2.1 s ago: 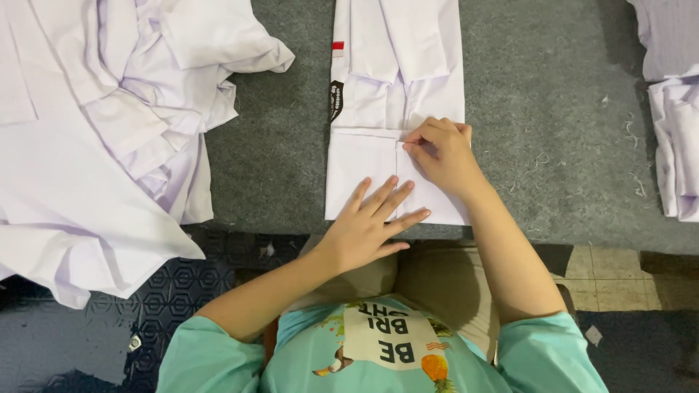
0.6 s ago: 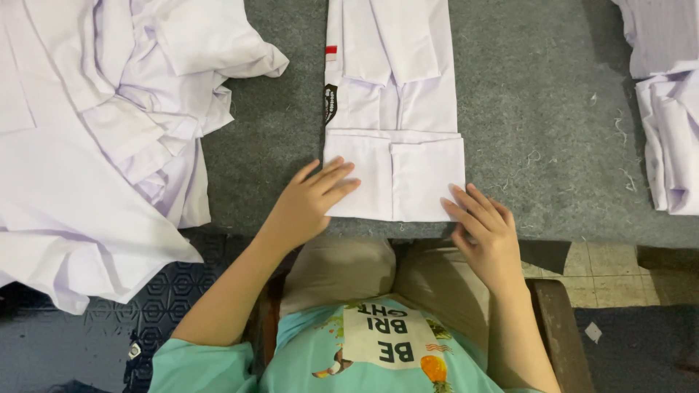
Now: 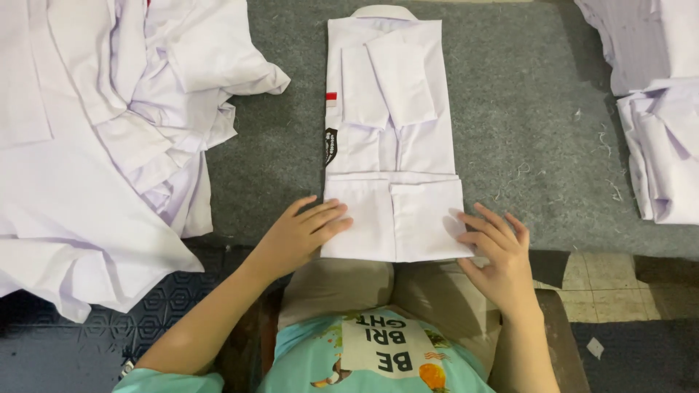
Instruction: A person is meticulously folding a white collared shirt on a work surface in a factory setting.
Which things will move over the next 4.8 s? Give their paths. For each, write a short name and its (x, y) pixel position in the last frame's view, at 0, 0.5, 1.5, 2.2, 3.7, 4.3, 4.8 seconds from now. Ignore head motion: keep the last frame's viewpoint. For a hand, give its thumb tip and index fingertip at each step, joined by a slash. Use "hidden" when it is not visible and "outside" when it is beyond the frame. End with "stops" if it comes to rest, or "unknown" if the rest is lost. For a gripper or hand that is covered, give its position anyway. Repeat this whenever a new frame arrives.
white collared shirt: (391, 136) (395, 139) (405, 96) (394, 103) (380, 124) (393, 120) (397, 119)
left hand: (327, 235)/(351, 223) (333, 206)/(360, 191) (342, 65)/(334, 85) (389, 39)/(384, 21) (357, 51)/(344, 71) (345, 76)/(335, 96) (416, 87)/(408, 64)
right hand: (461, 248)/(458, 243) (450, 219)/(441, 194) (475, 83)/(471, 98) (451, 75)/(446, 89) (455, 130)/(450, 130) (466, 71)/(473, 69) (444, 191)/(468, 160)

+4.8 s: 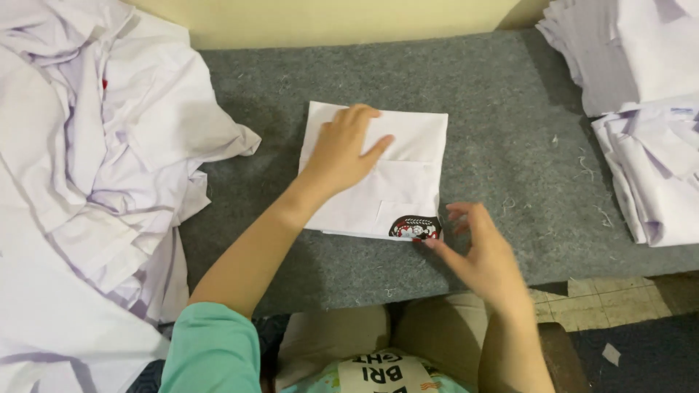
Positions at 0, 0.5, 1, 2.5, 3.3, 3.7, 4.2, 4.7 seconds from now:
left hand: (388, 140)/(378, 117) (461, 124)/(431, 120) (456, 115)/(439, 123) (307, 173)/(304, 167) (310, 172)/(314, 160) (311, 176)/(305, 167) stops
right hand: (430, 245)/(451, 210) (431, 245)/(438, 222) (441, 250)/(439, 240) (398, 204)/(407, 171) (398, 203)/(408, 170) (380, 186)/(371, 167) (312, 162)/(309, 161) (317, 161)/(313, 162)

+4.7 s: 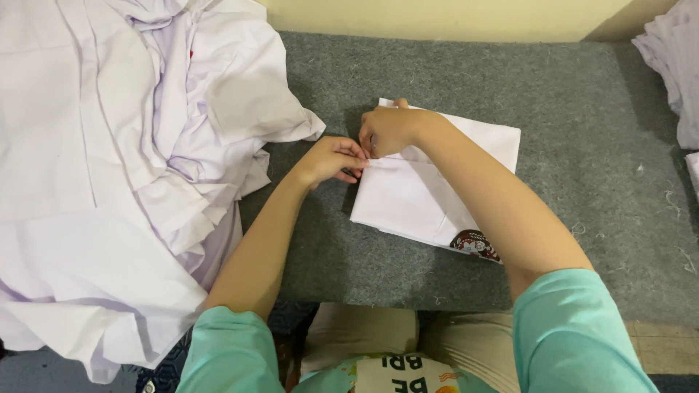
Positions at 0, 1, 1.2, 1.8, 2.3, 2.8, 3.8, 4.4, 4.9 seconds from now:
left hand: (366, 165)/(366, 160) (367, 161)/(367, 152) (365, 162)/(367, 153) (369, 168)/(371, 157) (368, 166)/(372, 158) (369, 167)/(369, 161) (367, 165)/(369, 159) (373, 160)/(363, 147) (402, 163)/(403, 136)
right hand: (377, 155)/(372, 155) (371, 164)/(382, 165) (371, 164)/(376, 164) (376, 161)/(383, 166) (373, 159)/(373, 158) (378, 159)/(375, 155) (377, 166)/(371, 158) (382, 160)/(365, 136) (455, 178)/(478, 153)

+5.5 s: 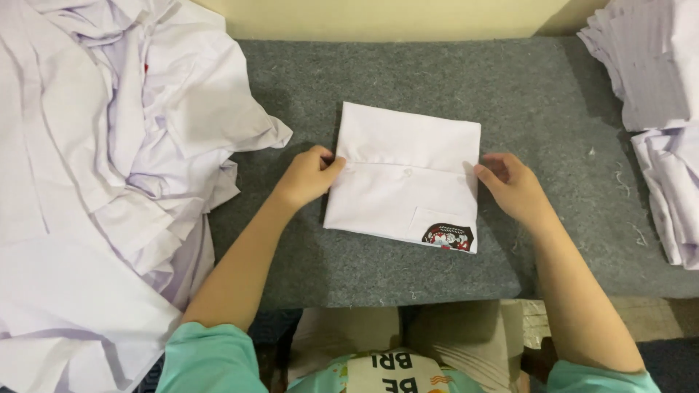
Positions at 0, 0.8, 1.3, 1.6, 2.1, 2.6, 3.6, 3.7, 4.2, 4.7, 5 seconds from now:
white collared shirt: (404, 175) (412, 197) (409, 194) (411, 197) (409, 193) (410, 195) (409, 193) (412, 195) (413, 197) (387, 185) (365, 160)
left hand: (341, 161)/(330, 159) (406, 134)/(404, 116) (436, 259)/(434, 211) (441, 260)/(435, 213) (353, 136)/(331, 135) (355, 120)/(344, 126) (347, 134)/(339, 146) (356, 147)/(332, 173) (361, 169)/(339, 181) (354, 136)/(354, 140) (408, 88)/(399, 111)
right hand: (476, 166)/(486, 160) (452, 302)/(446, 314) (435, 265)/(447, 223) (431, 199)/(433, 164) (464, 137)/(481, 136) (493, 123)/(496, 139) (471, 130)/(496, 111) (460, 130)/(483, 102) (471, 131)/(493, 114) (366, 190)/(378, 150) (399, 177)/(386, 158)

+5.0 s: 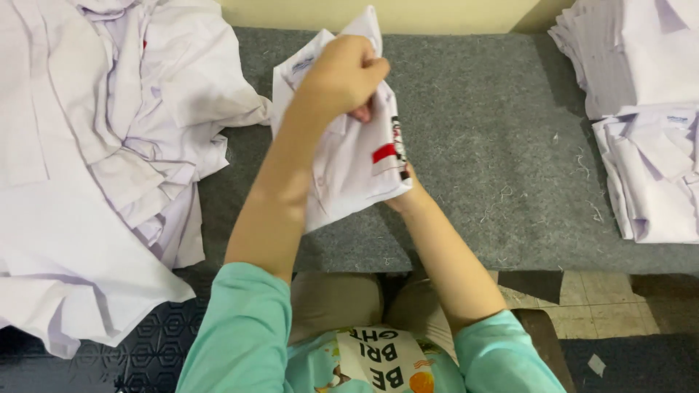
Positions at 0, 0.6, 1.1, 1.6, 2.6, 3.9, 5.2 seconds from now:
white collared shirt: (344, 131) (378, 159) (382, 165) (385, 166) stops
left hand: (383, 65)/(374, 84) (386, 137)/(370, 131) (333, 204)/(325, 184) (331, 158)/(323, 156) (326, 162)/(324, 163) (323, 135)/(321, 153) (328, 155)/(329, 151)
right hand: (374, 147)/(365, 133) (432, 191)/(438, 178) (438, 204)/(450, 185) (442, 157)/(446, 154) (451, 157)/(450, 160) (456, 137)/(456, 142) (442, 156)/(441, 159)

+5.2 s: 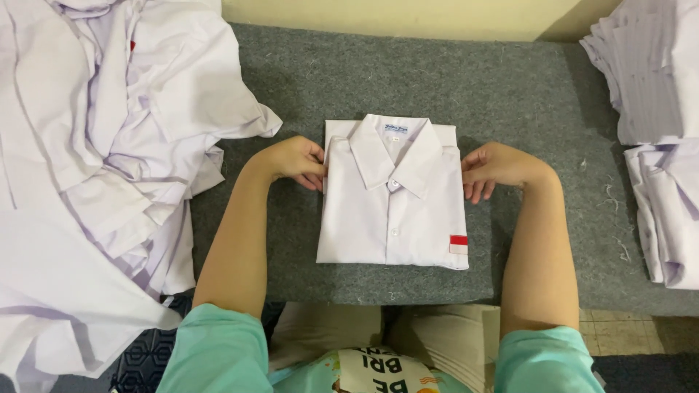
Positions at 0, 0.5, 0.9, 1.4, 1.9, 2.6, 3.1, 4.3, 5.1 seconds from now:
left hand: (330, 174)/(331, 167) (332, 124)/(328, 133) (335, 129)/(327, 123) (349, 144)/(350, 133) (341, 134)/(343, 132) (340, 136)/(345, 131) (339, 147)/(341, 143) (445, 259)/(461, 217) (449, 283)/(472, 237)
right hand: (455, 183)/(454, 185) (459, 127)/(455, 137) (455, 129)/(453, 128) (447, 144)/(447, 140) (447, 147)/(446, 139) (442, 135)/(438, 133) (441, 134)/(442, 134) (450, 136)/(455, 146) (435, 123)/(439, 131)

